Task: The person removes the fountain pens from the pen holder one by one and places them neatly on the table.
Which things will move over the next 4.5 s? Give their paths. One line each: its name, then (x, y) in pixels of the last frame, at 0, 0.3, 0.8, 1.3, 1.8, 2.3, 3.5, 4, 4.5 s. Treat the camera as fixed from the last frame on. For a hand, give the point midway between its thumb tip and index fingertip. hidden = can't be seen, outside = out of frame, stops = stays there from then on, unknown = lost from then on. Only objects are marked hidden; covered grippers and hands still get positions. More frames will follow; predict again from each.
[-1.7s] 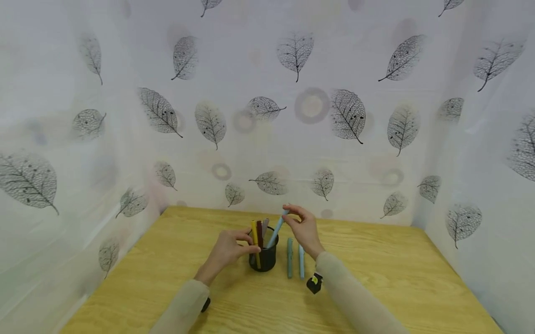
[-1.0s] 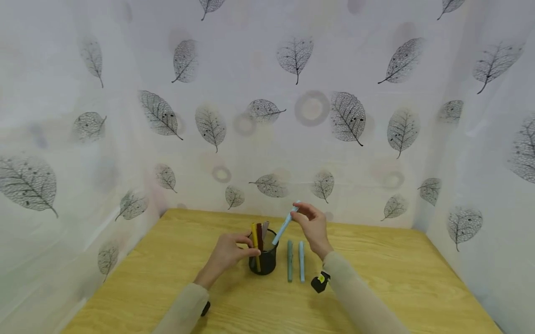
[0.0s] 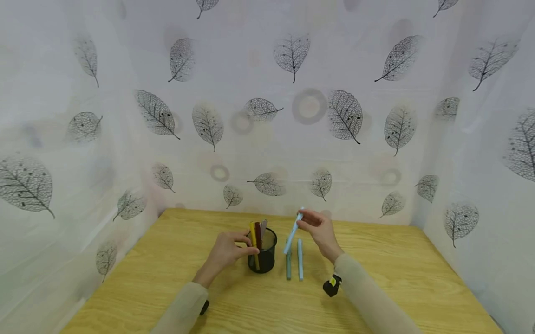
light blue fountain pen: (293, 232) (297, 237) (307, 239) (304, 242) (304, 252) (308, 257) (312, 264) (311, 262) (309, 258)
right hand: (298, 217) (298, 223) (302, 229) (303, 231) (305, 236) (306, 242) (310, 247) (310, 245) (312, 238)

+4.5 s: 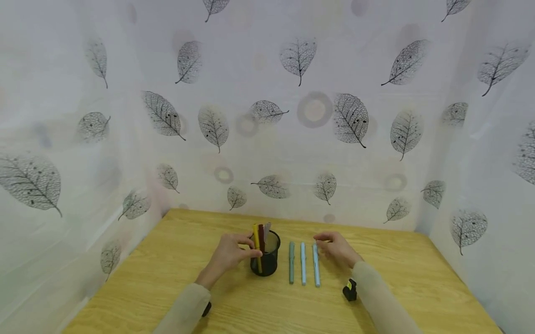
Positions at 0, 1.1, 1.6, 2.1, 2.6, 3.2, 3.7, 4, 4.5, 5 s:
right hand: (315, 241) (296, 234) (286, 232) (279, 231) (277, 228) (266, 228) stops

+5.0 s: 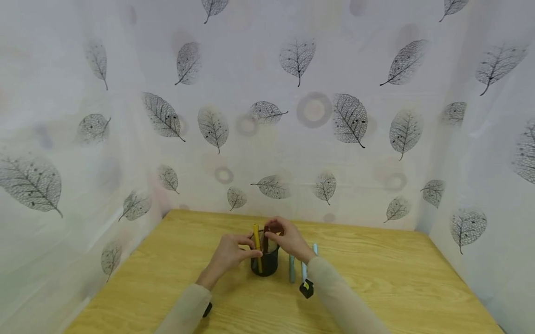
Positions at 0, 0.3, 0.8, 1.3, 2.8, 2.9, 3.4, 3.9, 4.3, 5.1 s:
dark red fountain pen: (266, 244) (266, 244) (266, 244) (266, 244) (278, 231) (279, 230) (284, 227) (288, 229) (294, 233) (305, 244)
right hand: (265, 230) (265, 231) (266, 232) (265, 234) (282, 217) (283, 216) (288, 214) (292, 215) (297, 218) (304, 228)

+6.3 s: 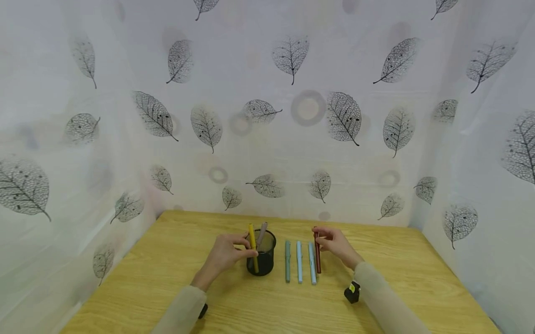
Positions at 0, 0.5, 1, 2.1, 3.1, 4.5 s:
dark red fountain pen: (318, 251) (318, 259) (321, 262) (324, 263) (323, 268) (321, 258)
right hand: (314, 235) (317, 240) (320, 244) (321, 247) (321, 251) (320, 243)

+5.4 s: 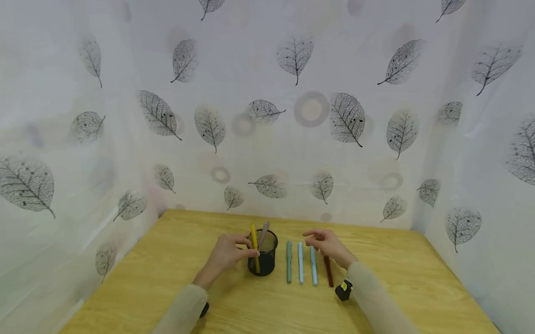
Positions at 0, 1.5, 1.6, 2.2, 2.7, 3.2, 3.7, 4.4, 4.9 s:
right hand: (304, 238) (286, 237) (285, 237) (282, 235) (277, 233) (271, 232) (267, 231) (264, 230) (268, 226)

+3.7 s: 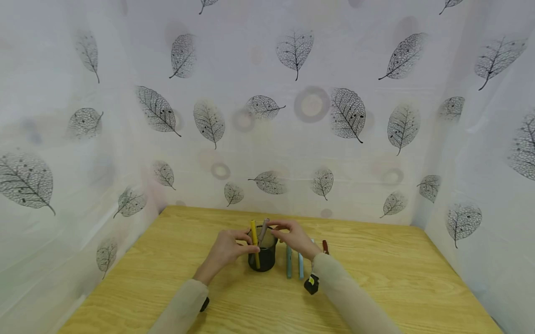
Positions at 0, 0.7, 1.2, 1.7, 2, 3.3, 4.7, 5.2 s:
pale lilac fountain pen: (262, 235) (262, 236) (269, 237) (274, 233) (274, 233) (277, 229) (300, 234) (301, 238)
right hand: (267, 227) (264, 227) (268, 222) (274, 218) (278, 213) (282, 209) (296, 209) (300, 217)

